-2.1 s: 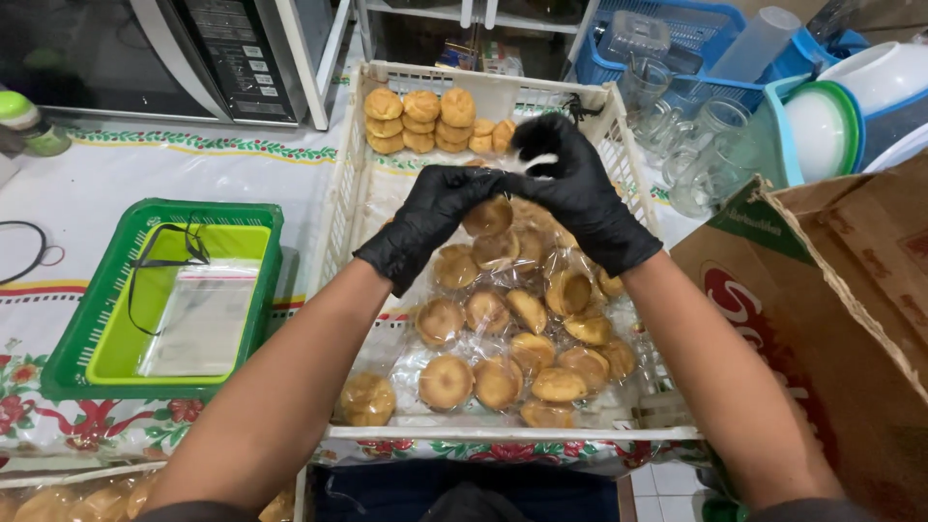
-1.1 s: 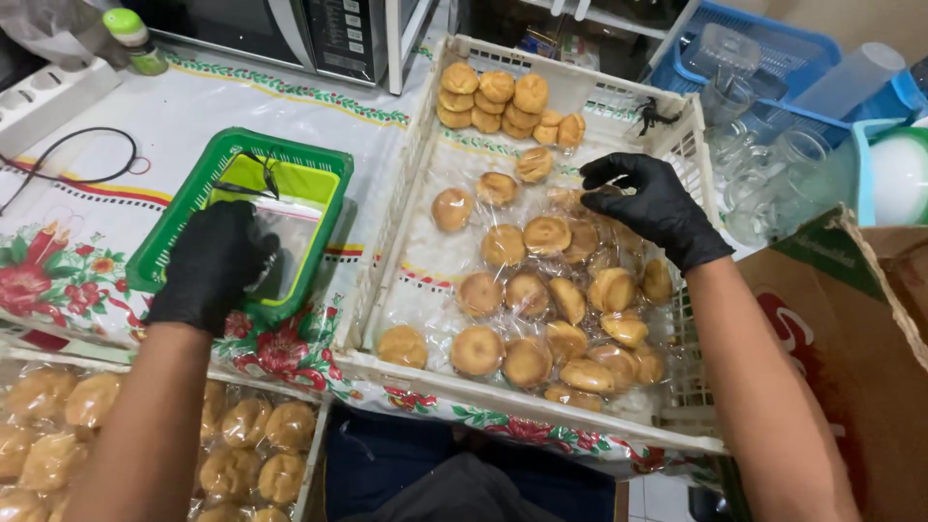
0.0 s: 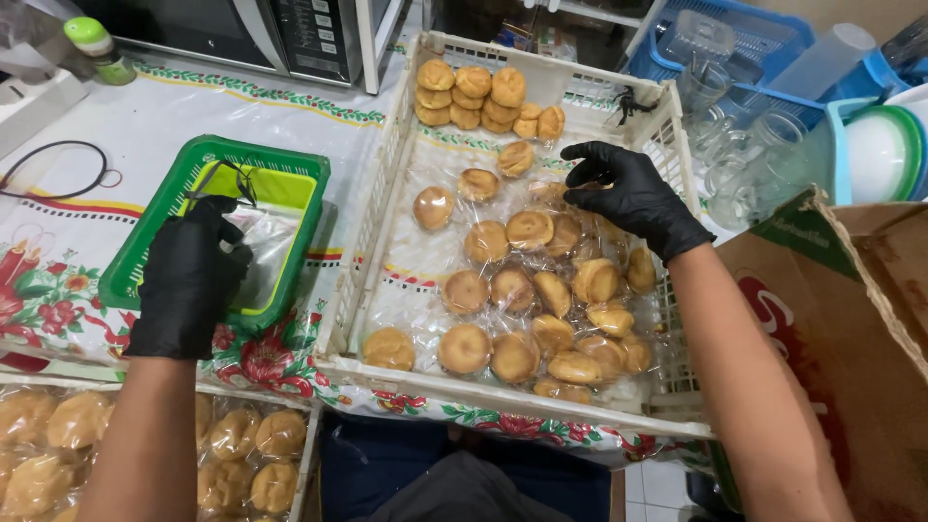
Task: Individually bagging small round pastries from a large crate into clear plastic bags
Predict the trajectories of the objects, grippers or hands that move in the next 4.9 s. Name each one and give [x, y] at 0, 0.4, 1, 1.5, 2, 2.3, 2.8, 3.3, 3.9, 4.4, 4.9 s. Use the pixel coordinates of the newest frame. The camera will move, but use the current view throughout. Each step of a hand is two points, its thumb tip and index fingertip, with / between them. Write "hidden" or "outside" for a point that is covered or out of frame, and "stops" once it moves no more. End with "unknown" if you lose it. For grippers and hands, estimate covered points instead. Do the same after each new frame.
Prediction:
round golden pastry: [551, 123] [551, 123] [551, 123] [551, 123] [551, 123] [551, 123] [551, 123] [549, 113] [577, 99] [583, 121] [551, 131]
clear plastic bag: [255, 244] [254, 242] [249, 238] [477, 103] [518, 143] [452, 80] [464, 87] [476, 100] [492, 110] [514, 131] [531, 166]
clear plastic bag: hidden hidden hidden hidden [532, 170] [522, 234] [449, 292] hidden hidden hidden hidden
left hand: [235, 253]/[238, 218] [238, 242]/[241, 208] [215, 217]/[209, 201] [449, 120]/[448, 110] [501, 134]/[494, 131] [428, 85]/[432, 86] [453, 91]/[448, 82] [458, 97]/[460, 88] [481, 113]/[480, 105] [520, 124]/[525, 115] [541, 164]/[535, 163]
right hand: [568, 197]/[563, 158] [569, 196]/[562, 159] [570, 195]/[562, 159] [576, 157]/[548, 144] [543, 167]/[551, 166] [510, 193]/[512, 187] [433, 262]/[442, 263] [540, 119]/[545, 101] [566, 108]/[582, 81] [571, 133]/[591, 87] [551, 139]/[577, 100]

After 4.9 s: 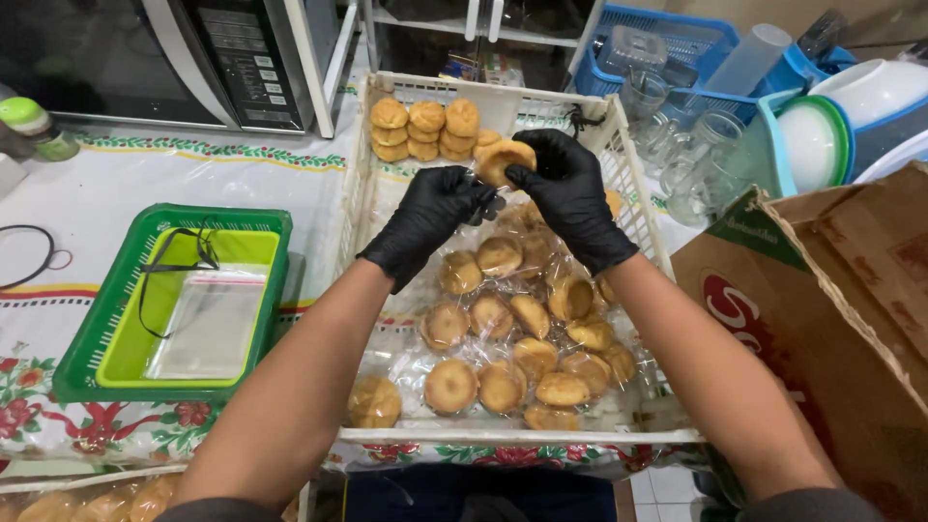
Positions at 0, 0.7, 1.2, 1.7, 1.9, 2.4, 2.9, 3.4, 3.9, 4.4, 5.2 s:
round golden pastry: [505, 161] [499, 204] [488, 219] [537, 184] [532, 175] stops
round golden pastry: [463, 116] [463, 116] [463, 116] [463, 116] [463, 116] [463, 116] [463, 116] [463, 116] [532, 116] [537, 179] [504, 163]
clear plastic bag: [490, 196] [496, 216] [488, 213] [537, 184] [532, 175] stops
clear plastic bag: hidden hidden hidden hidden [448, 278] [450, 281] [491, 160] [470, 153] [466, 165] [475, 174] [486, 207]
left hand: [498, 195]/[492, 195] [515, 206]/[517, 196] [493, 184]/[501, 177] [431, 135]/[449, 125] [433, 137]/[449, 135] [431, 136]/[440, 136] [483, 172]/[479, 172] [481, 180]/[463, 154] [456, 178]/[459, 156] [473, 172]/[473, 178] [502, 198]/[493, 197]
right hand: [505, 170]/[524, 131] [492, 214]/[503, 177] [495, 195]/[500, 153] [527, 164]/[535, 158] [444, 282]/[435, 251] [438, 259]/[437, 249] [524, 147]/[534, 119] [502, 147]/[509, 135] [521, 121]/[531, 95] [524, 181]/[519, 161] [497, 175]/[500, 143]

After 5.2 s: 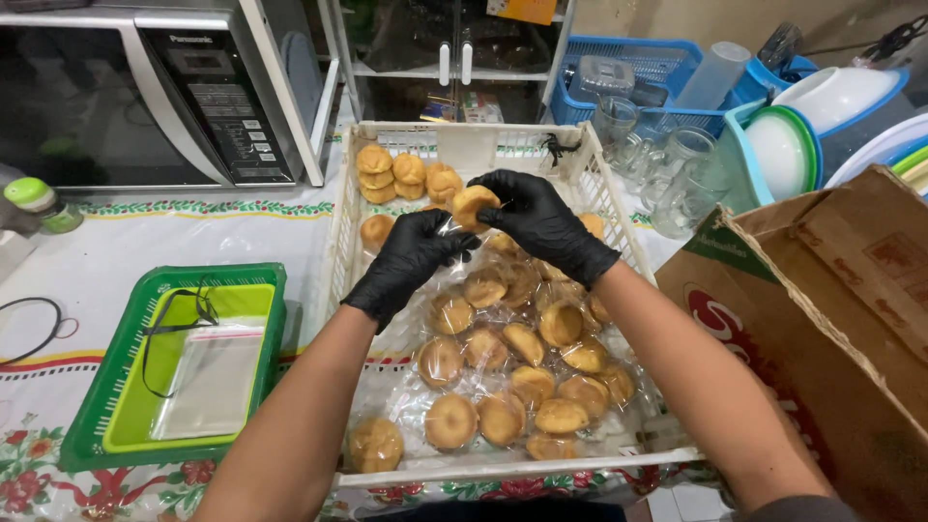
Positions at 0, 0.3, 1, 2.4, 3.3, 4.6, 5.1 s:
round golden pastry: [474, 206] [464, 220] [461, 242] [463, 260] [453, 226] [425, 216] [425, 216]
clear plastic bag: [464, 246] [468, 256] [463, 262] [464, 253] [455, 225] [425, 216] [425, 216]
left hand: [478, 237]/[469, 236] [489, 245]/[486, 229] [476, 268]/[473, 198] [482, 238]/[475, 230] [442, 204]/[461, 206] [203, 375]/[181, 377] [192, 375]/[161, 353]
right hand: [471, 215]/[471, 185] [464, 235]/[460, 207] [464, 252]/[460, 231] [461, 217]/[461, 177] [535, 161]/[516, 177] [525, 179]/[524, 194] [524, 182]/[524, 196]

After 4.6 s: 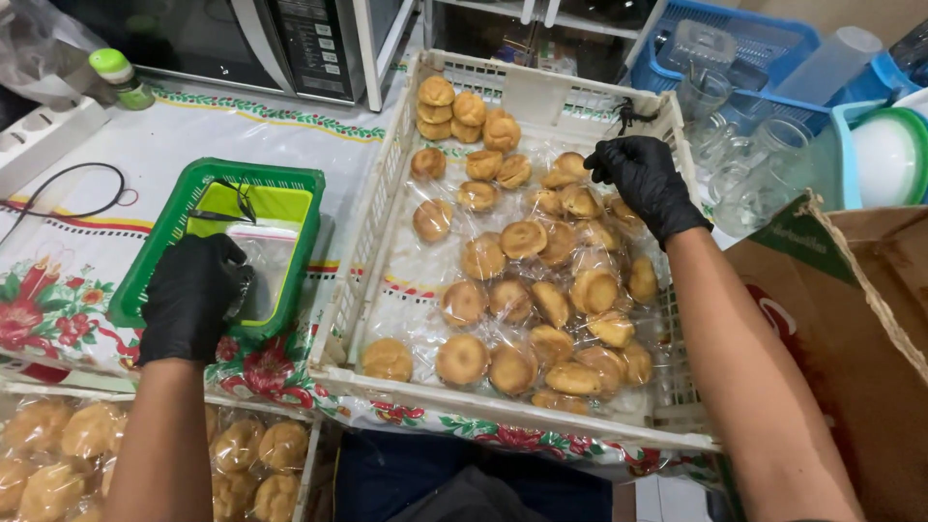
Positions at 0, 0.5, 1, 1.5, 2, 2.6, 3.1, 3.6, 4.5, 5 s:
round golden pastry: [502, 130] [502, 130] [502, 130] [502, 130] [502, 130] [502, 130] [513, 122] [524, 114] [592, 154] [555, 156]
clear plastic bag: [258, 273] [255, 268] [266, 263] [244, 244] [485, 216] [480, 121] [467, 138] [478, 150] [520, 190] [525, 189]
left hand: [247, 272]/[228, 270] [239, 269]/[214, 243] [245, 267]/[247, 267] [230, 225]/[181, 181] [464, 221]/[469, 217] [475, 126]/[482, 130] [471, 141]/[466, 143] [467, 144]/[471, 142] [520, 176]/[522, 172] [544, 195]/[535, 196]
right hand: [595, 145]/[589, 161] [592, 148]/[589, 163] [597, 157]/[586, 168] [602, 158]/[585, 165] [589, 156]/[586, 166] [583, 157]/[578, 163] [485, 163]/[481, 137] [534, 114]/[533, 96] [581, 150]/[588, 131] [546, 172]/[563, 140]

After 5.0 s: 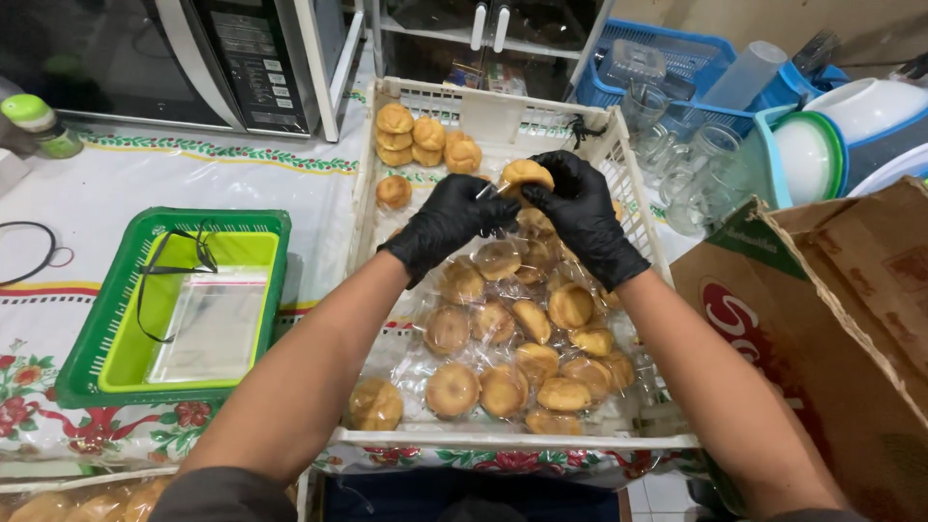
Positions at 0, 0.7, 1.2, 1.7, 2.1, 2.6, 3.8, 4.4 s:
round golden pastry: [526, 177] [506, 208] [488, 204] [537, 182] [537, 182] hidden hidden hidden
round golden pastry: [463, 152] [463, 152] [463, 152] [463, 152] [463, 152] [463, 152] [539, 183] [516, 196]
clear plastic bag: [500, 210] [503, 222] [491, 204] [537, 182] [537, 182] hidden hidden hidden
clear plastic bag: hidden hidden hidden hidden [446, 283] [494, 190] [479, 211] [503, 239]
left hand: [518, 214]/[510, 215] [523, 230]/[521, 219] [506, 200]/[502, 181] [472, 167]/[470, 148] [474, 167]/[470, 174] [472, 195]/[465, 191] [474, 192]/[475, 189] [505, 232]/[502, 236]
right hand: [517, 192]/[531, 161] [503, 220]/[514, 194] [495, 206]/[520, 143] [502, 230]/[503, 221] [477, 265]/[465, 249] [527, 163]/[524, 156] [524, 203]/[530, 174] [515, 195]/[527, 165]

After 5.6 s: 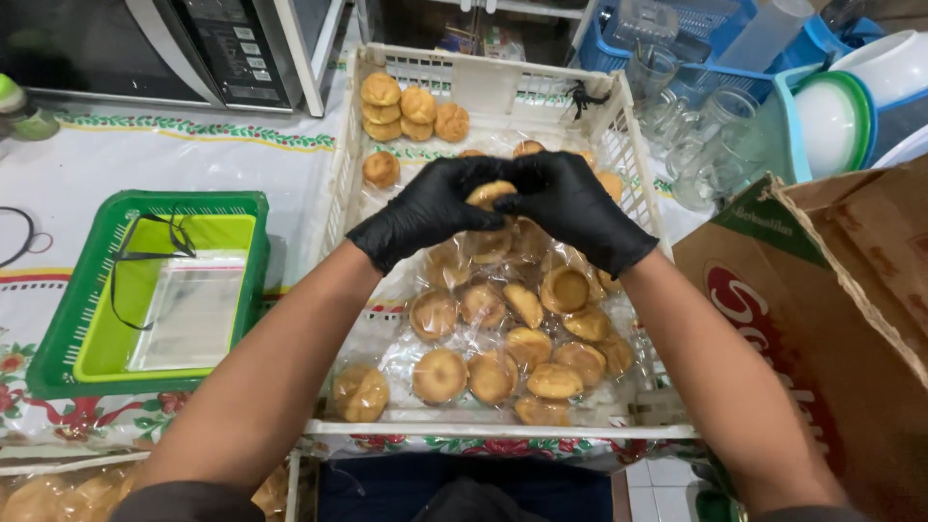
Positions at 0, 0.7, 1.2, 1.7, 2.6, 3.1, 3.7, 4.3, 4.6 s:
round golden pastry: [492, 197] [480, 237] [474, 190] [496, 159] [496, 159] [496, 159] hidden hidden hidden
clear plastic bag: [490, 225] [480, 231] [477, 187] [497, 154] [497, 154] [497, 154] hidden hidden hidden
clear plastic bag: hidden hidden hidden hidden [224, 294] [211, 186] [473, 160] [474, 176] [384, 123]
left hand: [512, 228]/[518, 172] [511, 220]/[514, 195] [487, 155]/[505, 133] [247, 87]/[235, 73] [173, 277]/[163, 273] [204, 196]/[187, 178] [463, 159]/[459, 148] [460, 162]/[457, 157] [396, 140]/[378, 138]
right hand: [492, 218]/[496, 190] [494, 206]/[480, 189] [481, 186]/[488, 156] [568, 126]/[566, 129] [529, 158]/[529, 156] [521, 180]/[504, 171] [498, 175]/[494, 178] [498, 175]/[503, 173] [495, 208]/[504, 216]

